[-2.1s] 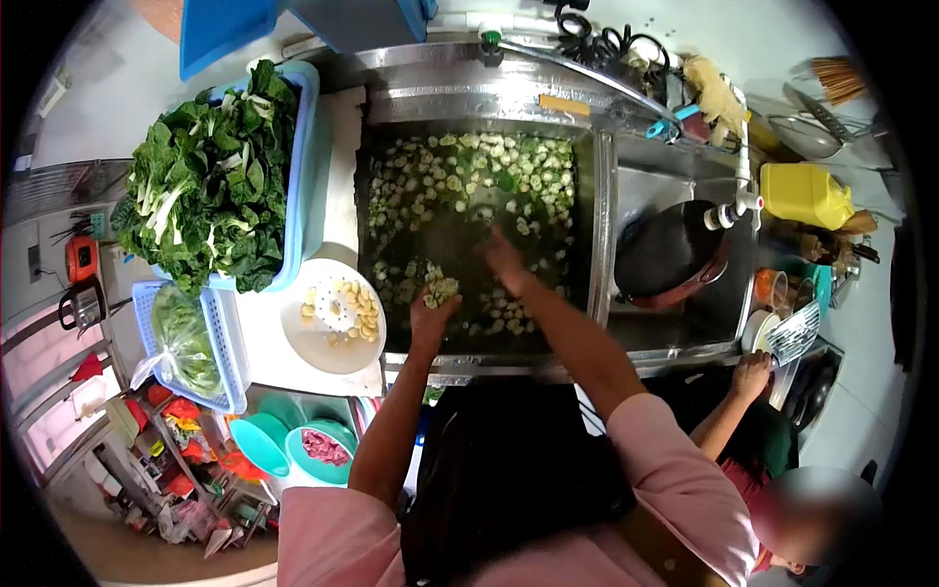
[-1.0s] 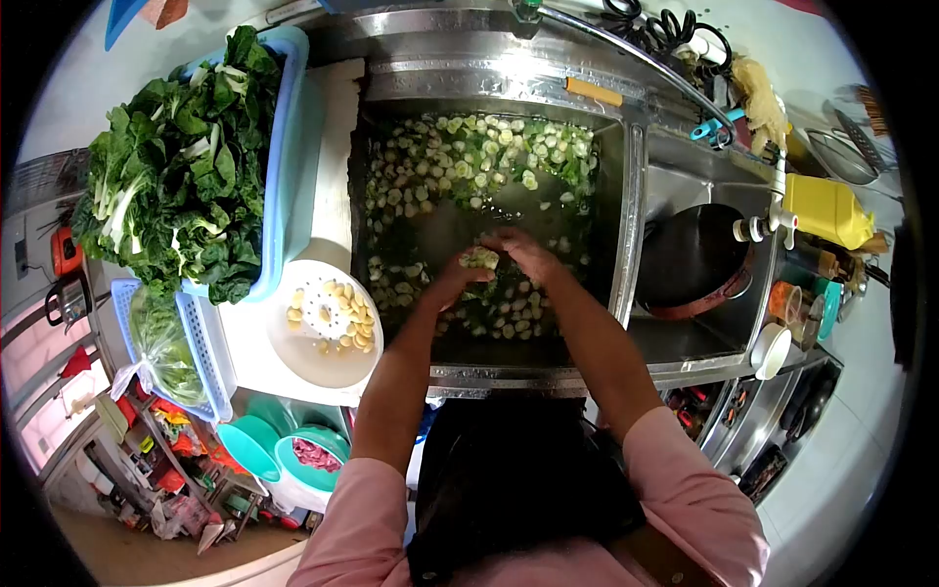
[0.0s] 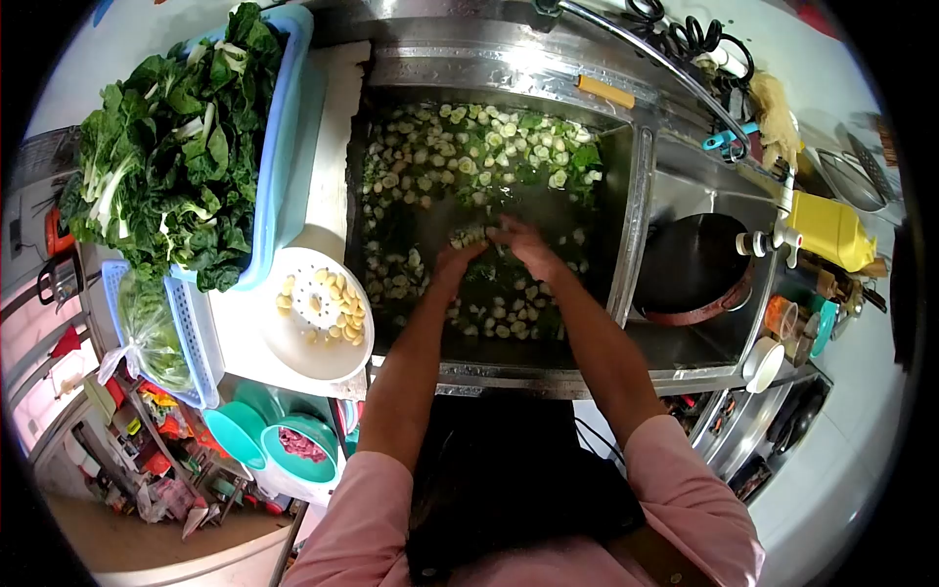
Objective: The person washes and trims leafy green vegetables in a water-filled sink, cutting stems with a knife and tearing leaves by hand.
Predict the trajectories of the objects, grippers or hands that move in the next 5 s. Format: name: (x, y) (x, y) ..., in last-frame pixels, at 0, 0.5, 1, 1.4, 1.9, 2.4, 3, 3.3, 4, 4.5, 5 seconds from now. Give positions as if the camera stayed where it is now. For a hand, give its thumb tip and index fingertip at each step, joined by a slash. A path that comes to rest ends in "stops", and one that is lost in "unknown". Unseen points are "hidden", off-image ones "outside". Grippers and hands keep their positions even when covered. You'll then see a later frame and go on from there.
bunch of leafy greens: (469, 241) (474, 248) (476, 249) (483, 246) (483, 246) (486, 250) (487, 252) (488, 254) (489, 256) (507, 271) (553, 310)
left hand: (487, 243)/(456, 239) (494, 245)/(475, 244) (485, 253)/(455, 246) (501, 251)/(478, 235) (497, 246)/(475, 238) (503, 255)/(472, 241) (486, 249)/(470, 241) (487, 248)/(467, 239) (489, 243)/(486, 236) (479, 295)/(481, 289) (490, 261)/(488, 255)
right hand: (488, 229)/(501, 220) (492, 236)/(490, 230) (501, 242)/(509, 232) (505, 242)/(506, 234) (504, 235)/(500, 234) (497, 236)/(493, 240) (499, 242)/(502, 235) (492, 241)/(493, 239) (494, 248)/(491, 240) (493, 275)/(493, 271) (511, 251)/(506, 248)

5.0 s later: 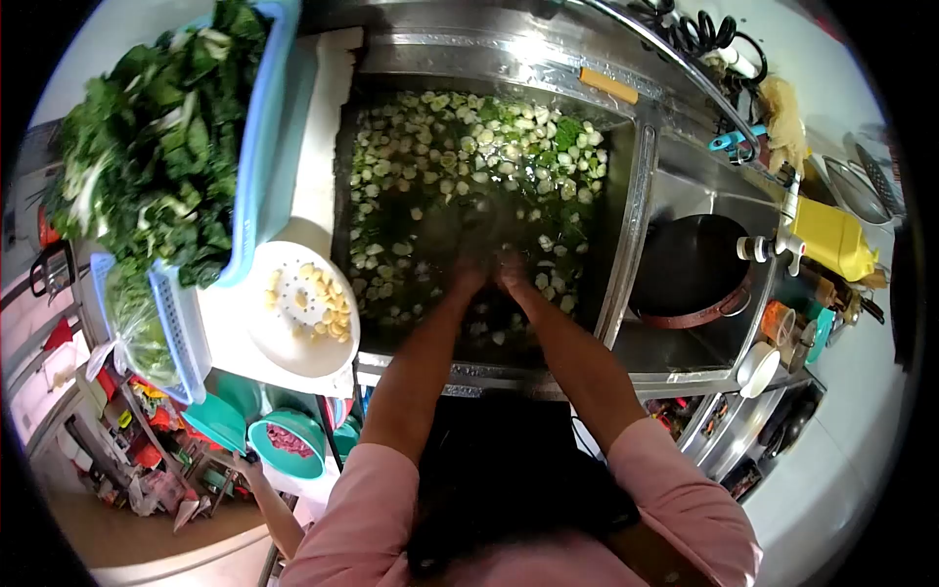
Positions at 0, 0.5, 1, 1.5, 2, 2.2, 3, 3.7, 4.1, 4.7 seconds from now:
bunch of leafy greens: (547, 321) (742, 572) (529, 363) (730, 547) (620, 320) (638, 336) (555, 329) hidden (55, 177) (43, 207)
small leafy green sprig: hidden hidden hidden hidden hidden hidden hidden (59, 381) (50, 347) hidden

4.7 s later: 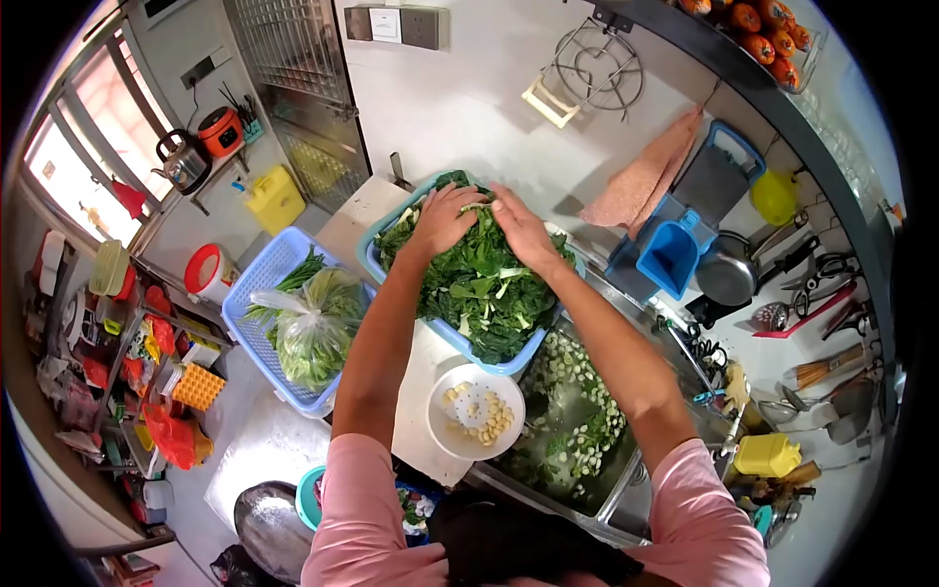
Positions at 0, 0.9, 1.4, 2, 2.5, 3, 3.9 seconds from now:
left hand: (478, 213)/(480, 198) (451, 183)/(455, 173) (457, 223)/(452, 199) (490, 215)/(484, 191) (590, 374)/(600, 364) (538, 483)/(532, 480) (553, 489)/(552, 483)
right hand: (496, 203)/(495, 183) (507, 198)/(502, 189) (498, 230)/(498, 209) (606, 370)/(605, 352) (618, 457)/(616, 453) (567, 481)/(567, 468) (561, 430)/(556, 411)

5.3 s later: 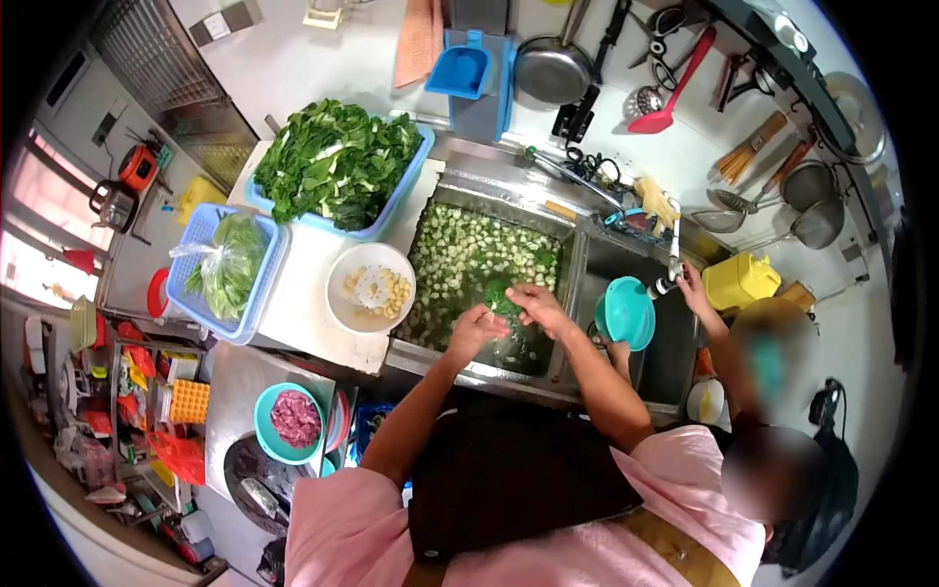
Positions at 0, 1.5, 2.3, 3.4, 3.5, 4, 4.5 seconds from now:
white colander bowl with garlic cloves: (370, 288) (370, 288) (370, 288) (377, 285) (373, 285) (335, 286) (313, 281)
loose green leaf: (502, 299) hidden (383, 198) hidden hidden hidden hidden
left hand: (490, 313)/(496, 318) (481, 318)/(476, 310) (379, 211)/(379, 198) (351, 274)/(340, 261) (336, 311)/(313, 307) (323, 323)/(330, 326) (376, 322)/(383, 320)
right hand: (509, 290)/(511, 292) (533, 313)/(533, 311) (548, 315)/(549, 312) (523, 336)/(527, 326) (527, 338)/(529, 327) (517, 334)/(513, 329) (529, 338)/(544, 336)

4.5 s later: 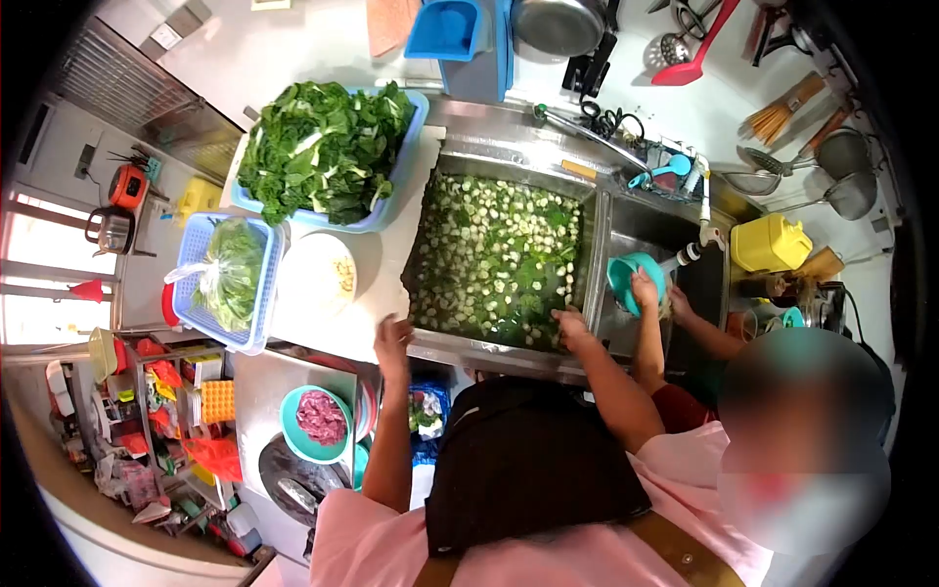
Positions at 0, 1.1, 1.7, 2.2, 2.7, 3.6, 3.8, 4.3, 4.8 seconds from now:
handful of stem trimmings: hidden hidden (492, 348) (508, 345) (522, 271) (547, 259) (535, 276) (536, 271) (543, 268)
left hand: (389, 319)/(396, 314) (466, 219)/(447, 208) (490, 288)/(484, 299) (507, 295)/(500, 303) (516, 234)/(510, 236) (523, 255)/(514, 246) (512, 266)/(510, 265) (519, 271)/(511, 268) (526, 272)/(525, 270)
right hand: (555, 314)/(570, 309) (501, 202)/(509, 201) (499, 296)/(505, 304) (523, 306)/(511, 319) (537, 245)/(531, 236) (544, 245)/(534, 246) (527, 259)/(525, 261) (533, 259)/(527, 254) (540, 260)/(535, 258)

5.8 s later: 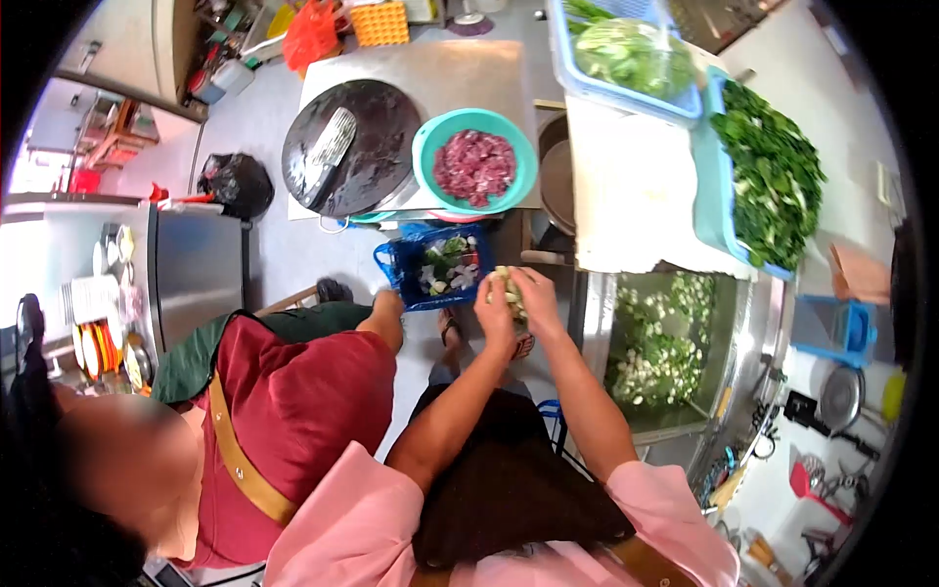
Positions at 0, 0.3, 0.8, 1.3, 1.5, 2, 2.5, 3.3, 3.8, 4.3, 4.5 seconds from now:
handful of stem trimmings: (511, 295) (448, 275) (448, 264) stops
handful of stem trimmings: hidden hidden hidden hidden hidden hidden hidden (586, 388) (606, 386) (655, 389) (673, 376)
left hand: (495, 277)/(503, 272) (417, 260)/(420, 262) (460, 278)/(469, 277) (633, 337)/(631, 339) (650, 346)/(650, 333) (628, 300)/(628, 285) (655, 296)/(635, 294) (606, 374)/(591, 372) (632, 361)/(617, 366) (671, 363)/(665, 364) (682, 356)/(679, 355)
right hand: (513, 269)/(507, 271) (446, 249)/(451, 249) (516, 270)/(501, 270) (675, 381)/(672, 375) (689, 397)/(689, 402) (702, 282)/(708, 280) (664, 304)/(662, 300) (602, 377)/(591, 381) (623, 372)/(608, 368) (669, 372)/(658, 366) (690, 365)/(681, 362)

